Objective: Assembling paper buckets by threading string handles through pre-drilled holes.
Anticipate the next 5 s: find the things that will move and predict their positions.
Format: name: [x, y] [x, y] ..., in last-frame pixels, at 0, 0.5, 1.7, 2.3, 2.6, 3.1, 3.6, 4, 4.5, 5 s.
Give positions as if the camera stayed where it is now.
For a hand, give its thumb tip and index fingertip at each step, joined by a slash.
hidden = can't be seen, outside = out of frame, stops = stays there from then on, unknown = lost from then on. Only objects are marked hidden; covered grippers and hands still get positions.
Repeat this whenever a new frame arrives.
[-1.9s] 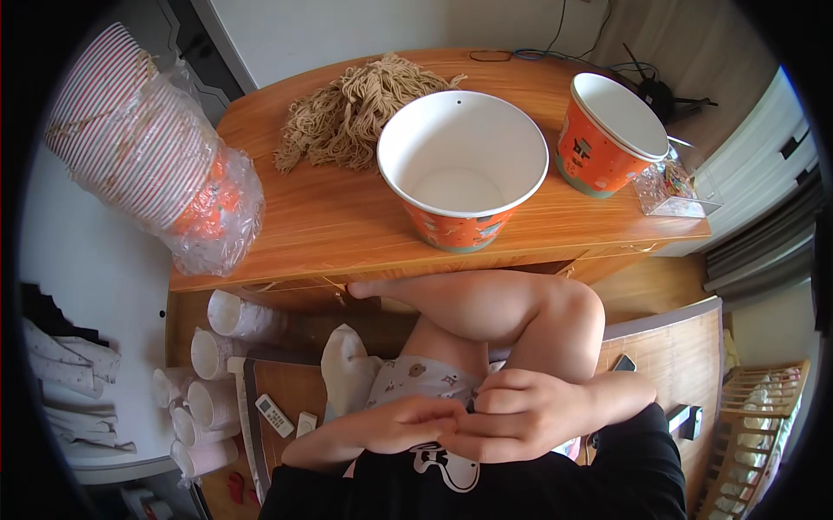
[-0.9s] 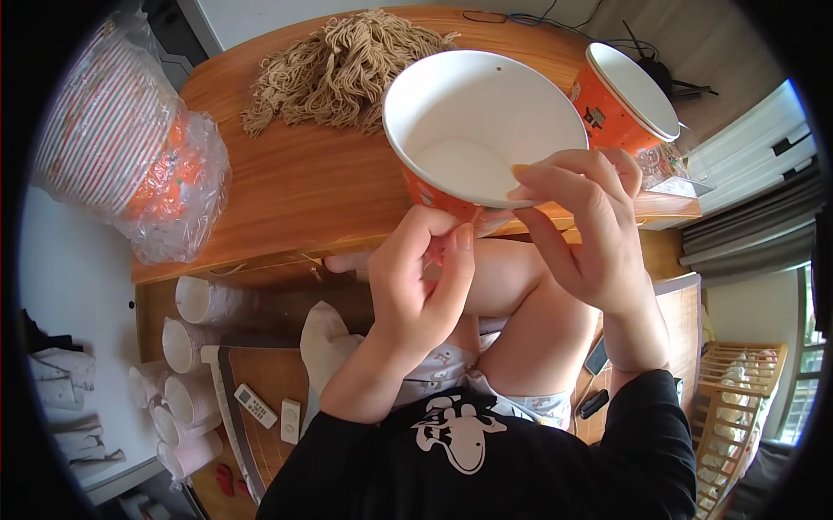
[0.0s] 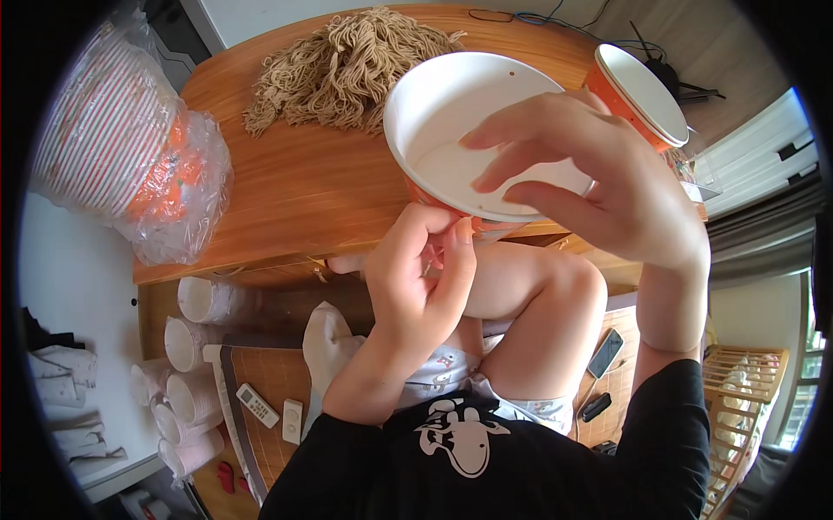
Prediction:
orange paper bucket with white interior: [469, 140] [467, 140] [499, 146] [500, 143] [499, 144] [480, 139] [485, 138] [486, 142] stops
piece of beige string: [433, 257] [474, 214] [485, 266] [488, 235] [488, 221] [461, 217] [460, 221] [464, 227] [462, 230] [468, 233]
left hand: [463, 228]/[458, 234] [468, 243]/[451, 225] [482, 245]/[488, 223] [484, 245]/[496, 225] [478, 235]/[475, 216] [464, 236]/[457, 220] [463, 239]/[458, 218] [456, 246]/[451, 229] [452, 237]/[444, 221] [455, 246]/[450, 229]
right hand: [529, 186]/[496, 142] [515, 183]/[477, 123] [487, 296]/[527, 269] [506, 263]/[550, 247] [522, 232]/[548, 226] [482, 223]/[468, 196] [482, 224]/[480, 200] [489, 231]/[480, 213] [487, 227]/[484, 211] [482, 228]/[478, 214]

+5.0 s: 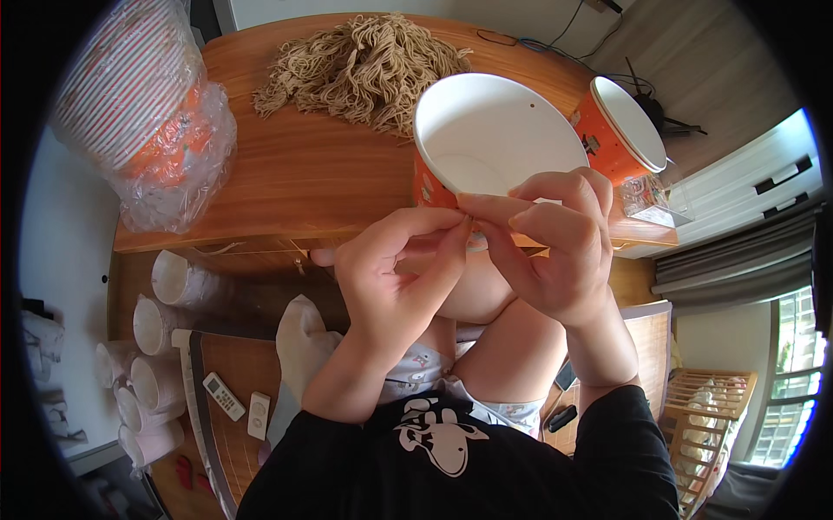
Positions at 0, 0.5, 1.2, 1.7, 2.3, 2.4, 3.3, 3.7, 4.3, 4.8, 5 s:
piece of beige string: [471, 224] [473, 230] [476, 232] [477, 225] [482, 222] [483, 222] [484, 226] [485, 229] [487, 229] [493, 226] [499, 240]
left hand: [456, 236]/[453, 220] [457, 240]/[454, 225] [457, 237]/[459, 226] [463, 235]/[458, 223] [466, 231]/[463, 220] [466, 232]/[464, 221] [468, 237]/[465, 226] [469, 232]/[468, 225] [470, 232]/[472, 224] [476, 232]/[478, 210] [478, 231]/[498, 207]
right hand: [482, 221]/[489, 202] [478, 238]/[505, 229] [484, 230]/[508, 214] [498, 228]/[522, 206] [496, 223]/[528, 194] [496, 224]/[531, 193] [497, 230]/[513, 205] [507, 231]/[551, 203] [495, 230]/[534, 202] [516, 225]/[568, 210] [514, 233]/[556, 227]

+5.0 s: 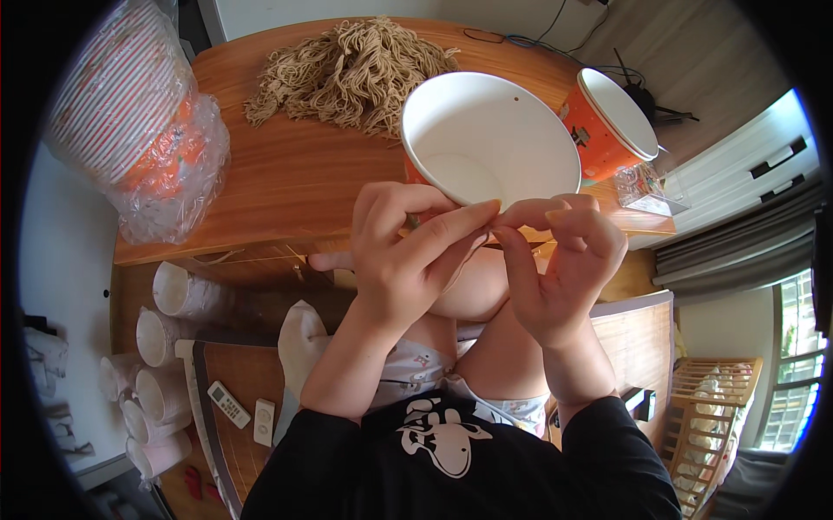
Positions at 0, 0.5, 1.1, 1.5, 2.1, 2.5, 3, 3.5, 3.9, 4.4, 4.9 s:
orange paper bucket with white interior: [488, 149] [488, 150] [488, 149] [488, 146] [485, 147] [484, 148] [486, 152] [486, 158] [494, 159] [460, 340] [478, 226]
piece of beige string: [489, 234] [505, 226] [502, 236] [501, 238] [499, 235] [493, 252] [496, 261] [497, 273] [532, 302] [505, 294] [627, 286]
left hand: [470, 227]/[487, 201] [468, 222]/[489, 196] [478, 233]/[495, 211] [478, 229]/[494, 214] [472, 222]/[488, 213] [479, 236]/[492, 229] [491, 244]/[498, 243] [475, 221]/[486, 225] [475, 231]/[490, 199] [346, 312]/[381, 285] [308, 169]/[312, 137]
right hand: [505, 227]/[544, 217] [521, 233]/[568, 232] [538, 238]/[589, 216] [510, 232]/[517, 222] [508, 257]/[553, 243] [484, 270]/[531, 238] [509, 277]/[550, 251] [501, 309]/[560, 284] [546, 407]/[585, 334] [661, 320]/[655, 288] [626, 313]/[627, 255]

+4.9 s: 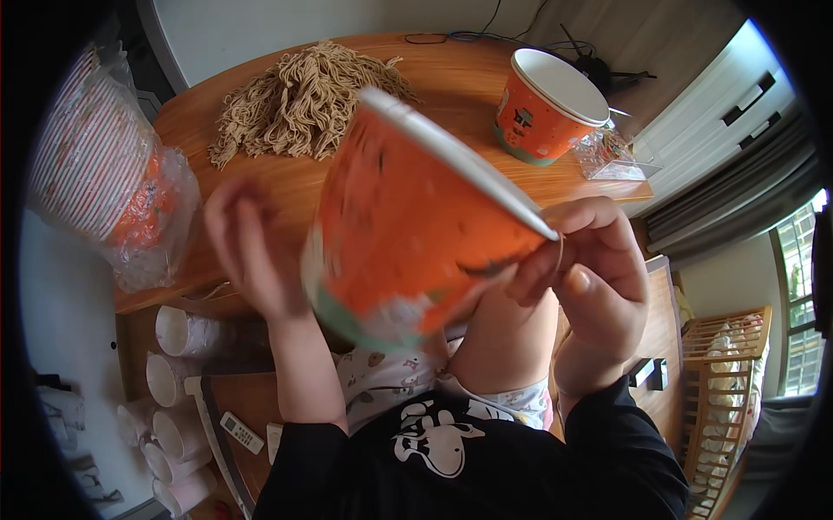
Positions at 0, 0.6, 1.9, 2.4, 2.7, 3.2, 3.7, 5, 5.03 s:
orange paper bucket with white interior: [416, 227] [424, 162] [411, 156] [411, 156] [411, 156] [411, 156] [411, 156] [400, 152] [398, 153]
piece of beige string: [560, 257] [443, 192] [476, 235] [471, 191] [473, 193] [477, 178] [478, 182] [445, 214] [447, 214]
left hand: [253, 207]/[254, 177] [356, 261]/[404, 245] [330, 251]/[370, 297] [464, 291]/[457, 249] [458, 317]/[443, 265] [446, 330]/[431, 268] [422, 315]/[420, 307] [379, 217]/[371, 214] [379, 217]/[372, 214]
right hand: [565, 286]/[554, 225] [435, 339]/[442, 206] [475, 285]/[475, 262] [463, 295]/[464, 276] [454, 302]/[466, 279] [437, 308]/[427, 296] [433, 313]/[447, 287] [425, 171]/[391, 133] [422, 172]/[386, 133]

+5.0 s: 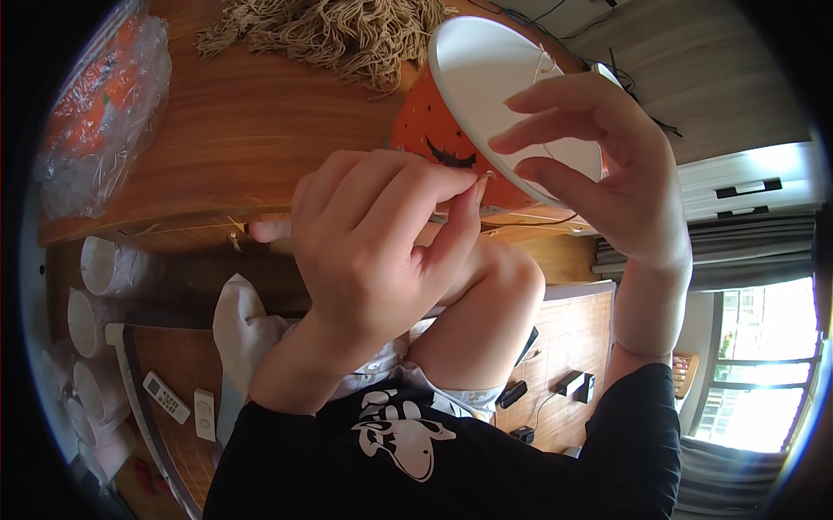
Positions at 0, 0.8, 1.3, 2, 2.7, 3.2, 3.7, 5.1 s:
orange paper bucket with white interior: [489, 117] [502, 118] [510, 128] [504, 128] [504, 130] [504, 130] [512, 124] [511, 122]
piece of beige string: [553, 222] [522, 147] [565, 171] [577, 194] [569, 201] [567, 189] [562, 172] [555, 164]
left hand: [447, 187]/[453, 185] [491, 217]/[479, 193] [498, 210]/[500, 205] [475, 218]/[479, 204] [479, 233]/[480, 213] [480, 247]/[477, 210] [467, 210]/[470, 192] [462, 209]/[473, 192]
right hand: [535, 159]/[527, 95] [558, 154]/[563, 75] [487, 260]/[529, 247] [504, 281]/[547, 261] [485, 265]/[539, 261] [488, 257]/[532, 240] [517, 229]/[544, 213] [515, 226]/[549, 208]

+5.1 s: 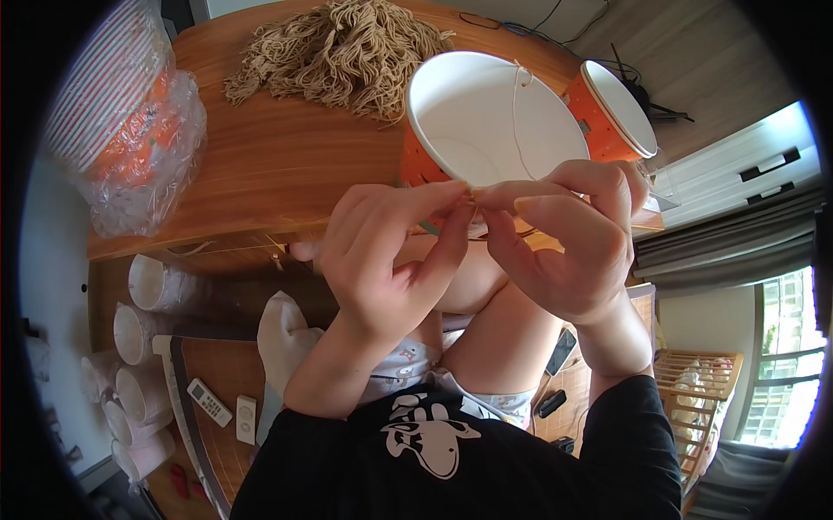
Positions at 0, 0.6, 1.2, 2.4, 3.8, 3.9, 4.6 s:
piece of beige string: [523, 162] [520, 162] [521, 165] [521, 162] [548, 186] [549, 187] [561, 204]
left hand: [453, 213]/[452, 196] [467, 224]/[464, 205] [458, 229]/[458, 211] [454, 225]/[455, 203] [487, 229]/[518, 218] [486, 229]/[516, 220] [476, 211]/[493, 200]
right hand: [500, 223]/[510, 200] [499, 213]/[508, 192] [490, 225]/[511, 204] [501, 218]/[527, 188] [501, 275]/[544, 269] [500, 270]/[542, 262] [545, 274]/[567, 258]

